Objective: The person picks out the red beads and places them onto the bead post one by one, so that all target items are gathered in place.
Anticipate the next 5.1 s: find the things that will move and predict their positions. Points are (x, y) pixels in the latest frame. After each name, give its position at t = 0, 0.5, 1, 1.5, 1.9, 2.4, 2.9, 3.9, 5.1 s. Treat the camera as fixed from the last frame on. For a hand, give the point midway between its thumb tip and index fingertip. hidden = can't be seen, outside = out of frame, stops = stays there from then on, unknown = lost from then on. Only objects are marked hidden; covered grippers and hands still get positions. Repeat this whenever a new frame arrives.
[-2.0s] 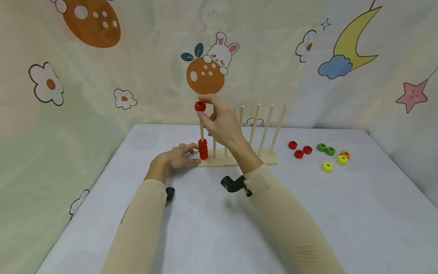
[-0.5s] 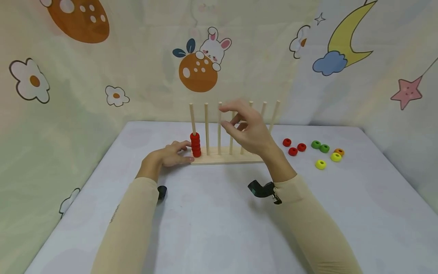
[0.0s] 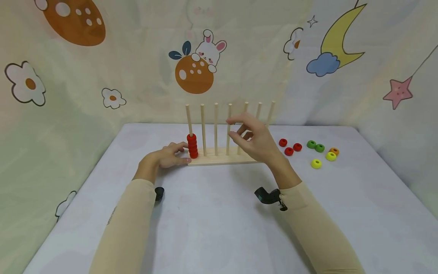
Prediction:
right hand: (230, 129) (244, 132) (258, 133) (271, 138) (282, 142) (289, 144) (288, 151) (288, 154) (283, 148)

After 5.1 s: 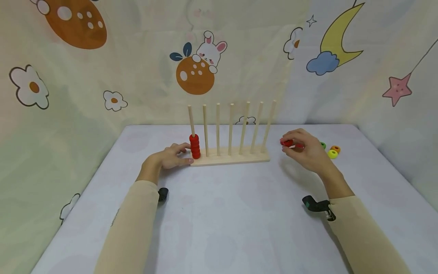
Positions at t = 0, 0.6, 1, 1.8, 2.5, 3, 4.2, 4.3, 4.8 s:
red bead: (288, 142) (273, 140) (265, 138) (241, 131) (230, 122) (213, 117) (193, 105) (192, 104) (190, 108)
right hand: (285, 147) (271, 144) (263, 141) (238, 135) (227, 125) (210, 121) (188, 105) stops

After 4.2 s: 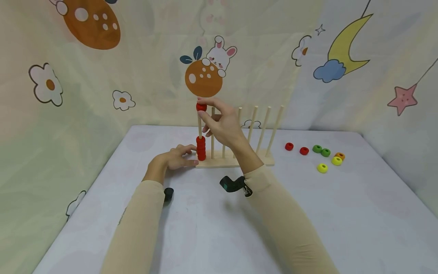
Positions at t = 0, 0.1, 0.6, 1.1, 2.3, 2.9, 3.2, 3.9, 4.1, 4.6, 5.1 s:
red bead: (201, 107) (200, 106) (198, 110) (200, 134) stops
right hand: (199, 107) (197, 107) (195, 107) (200, 112) (220, 145) (233, 150) (240, 151) (253, 152) (257, 154) (269, 153) (288, 148)

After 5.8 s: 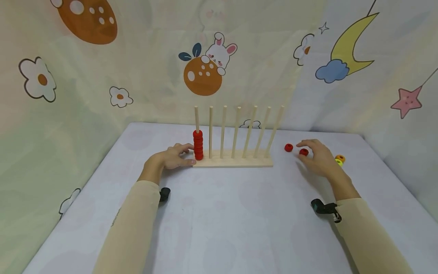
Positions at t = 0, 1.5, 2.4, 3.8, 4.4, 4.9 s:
red bead: (304, 152) (302, 148) (286, 144) (236, 130) (217, 121) (204, 111)
right hand: (301, 151) (297, 148) (284, 147) (235, 132) (216, 124) (202, 113)

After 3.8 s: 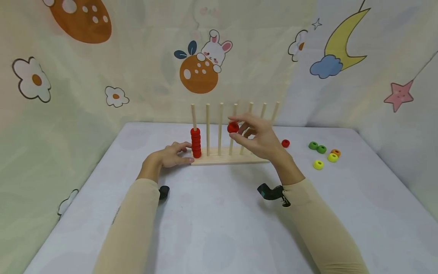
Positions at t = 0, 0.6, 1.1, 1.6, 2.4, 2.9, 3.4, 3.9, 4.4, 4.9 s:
red bead: (233, 127) (214, 118) (201, 109) (195, 103) (194, 128) stops
right hand: (232, 129) (213, 122) (198, 110) (191, 104) (201, 119) (231, 134) (251, 149) (270, 153) (282, 150) (284, 141)

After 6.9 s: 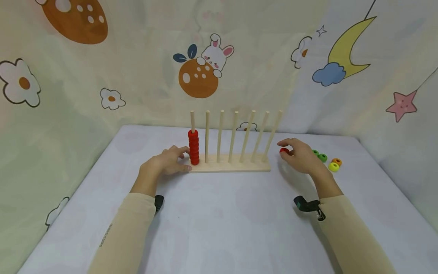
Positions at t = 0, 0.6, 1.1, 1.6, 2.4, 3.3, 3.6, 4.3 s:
red bead: (284, 151) (288, 145) (287, 140) (279, 140) (238, 133) (198, 112) (195, 109) (195, 129)
right hand: (282, 151) (286, 147) (285, 141) (278, 141) (237, 137) (196, 114) (194, 111) (195, 122)

